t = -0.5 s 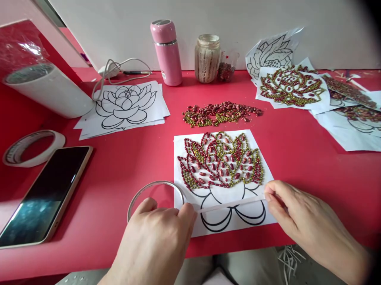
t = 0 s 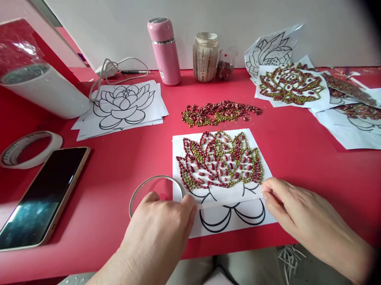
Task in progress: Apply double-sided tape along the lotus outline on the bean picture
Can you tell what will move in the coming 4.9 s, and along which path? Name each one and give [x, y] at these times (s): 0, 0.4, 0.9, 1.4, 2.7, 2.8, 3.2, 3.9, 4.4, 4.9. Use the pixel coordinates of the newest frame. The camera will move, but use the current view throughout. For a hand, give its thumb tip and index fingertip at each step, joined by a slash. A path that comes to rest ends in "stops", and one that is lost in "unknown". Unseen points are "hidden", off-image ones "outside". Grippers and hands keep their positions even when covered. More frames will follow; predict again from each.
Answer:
left hand: [186, 209]/[180, 225] [187, 206]/[182, 217] [187, 204]/[183, 215] [187, 203]/[182, 214] [188, 201]/[185, 207] [188, 201]/[185, 206] [189, 202]/[185, 208] [189, 201]/[185, 209] [190, 202]/[186, 210] [187, 209]/[188, 211]
right hand: [267, 195]/[273, 204] [266, 191]/[272, 202] [269, 190]/[273, 201] [268, 193]/[274, 204] [265, 218]/[255, 193] [271, 217]/[262, 193] [238, 233]/[229, 202] [264, 219]/[253, 197] [216, 220]/[222, 234] [202, 209]/[213, 230]

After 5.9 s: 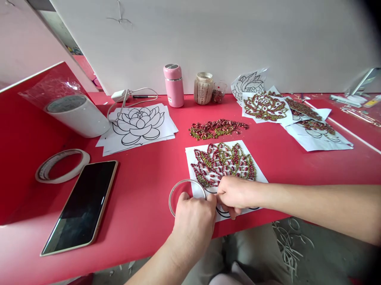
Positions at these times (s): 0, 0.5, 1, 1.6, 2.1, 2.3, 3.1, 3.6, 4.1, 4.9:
thin roll of double-sided tape: [187, 199] [187, 202] [174, 210] [176, 202] [182, 193] stops
left hand: [206, 206]/[209, 210] [207, 207]/[209, 213] [203, 215]/[201, 217] [202, 207]/[199, 194] [205, 199]/[206, 190] [207, 199]/[206, 188] stops
right hand: [222, 200]/[225, 214] [214, 199]/[223, 214] [215, 205]/[228, 216] [241, 208]/[233, 213] [247, 219]/[240, 202] [251, 219]/[243, 202] [231, 208]/[222, 191] [269, 198]/[262, 182] [218, 215]/[209, 194] [237, 194]/[238, 194]

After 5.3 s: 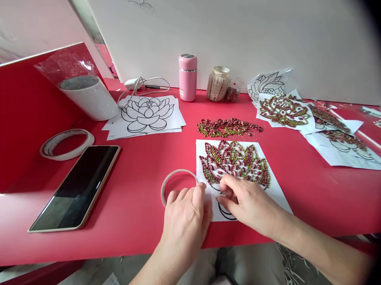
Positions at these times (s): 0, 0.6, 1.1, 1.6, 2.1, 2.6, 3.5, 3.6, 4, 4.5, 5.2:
left hand: [204, 198]/[205, 188] [204, 199]/[205, 190] [203, 199]/[205, 190] [203, 198]/[205, 191] [203, 198]/[205, 191] [203, 199]/[205, 191] [201, 190]/[202, 190] stops
right hand: [222, 197]/[226, 196] [223, 193]/[223, 196] [222, 195]/[221, 193] [222, 194]/[219, 191] [225, 187]/[221, 189] [225, 198]/[217, 198] [224, 199]/[217, 198] [225, 201]/[220, 203] [226, 202]/[219, 202] [226, 203]/[220, 206] [227, 204]/[217, 198]

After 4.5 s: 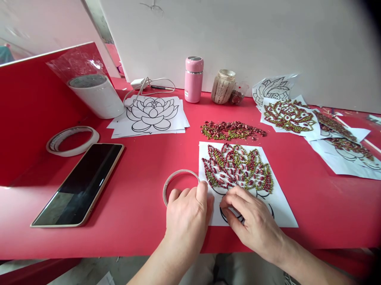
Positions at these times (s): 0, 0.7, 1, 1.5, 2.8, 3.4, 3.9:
right hand: [228, 207]/[222, 210] [229, 209]/[219, 201] [238, 213]/[232, 211] [276, 202]/[277, 189] [235, 205]/[228, 204] [218, 198]/[220, 205] [223, 200]/[222, 205]

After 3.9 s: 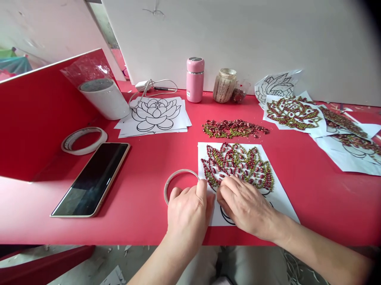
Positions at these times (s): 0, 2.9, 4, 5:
thin roll of double-sided tape: [182, 189] [191, 192] [205, 210] [168, 190]
left hand: [207, 192]/[205, 189] [206, 212]/[220, 198] [231, 235]/[242, 212] [181, 207]/[190, 184]
right hand: [224, 196]/[223, 201] [283, 207]/[273, 194] [262, 221]/[260, 228] [249, 213]/[248, 215]

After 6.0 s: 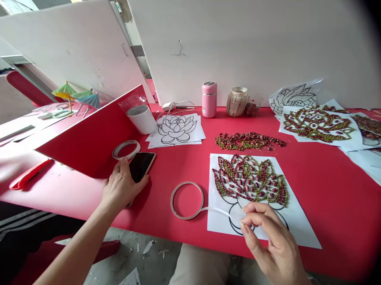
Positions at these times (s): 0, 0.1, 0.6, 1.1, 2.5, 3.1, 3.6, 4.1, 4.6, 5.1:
black smartphone in a beige case: [137, 174] [137, 174] [137, 174] [135, 175] [130, 179] stops
left hand: [147, 170]/[126, 158] [148, 169]/[129, 156] [148, 167]/[131, 156] [138, 182]/[127, 170] [143, 189]/[133, 175] [142, 187]/[131, 174] [147, 189]/[139, 175] [145, 187]/[134, 173] [134, 197]/[124, 181] [130, 196]/[119, 181]

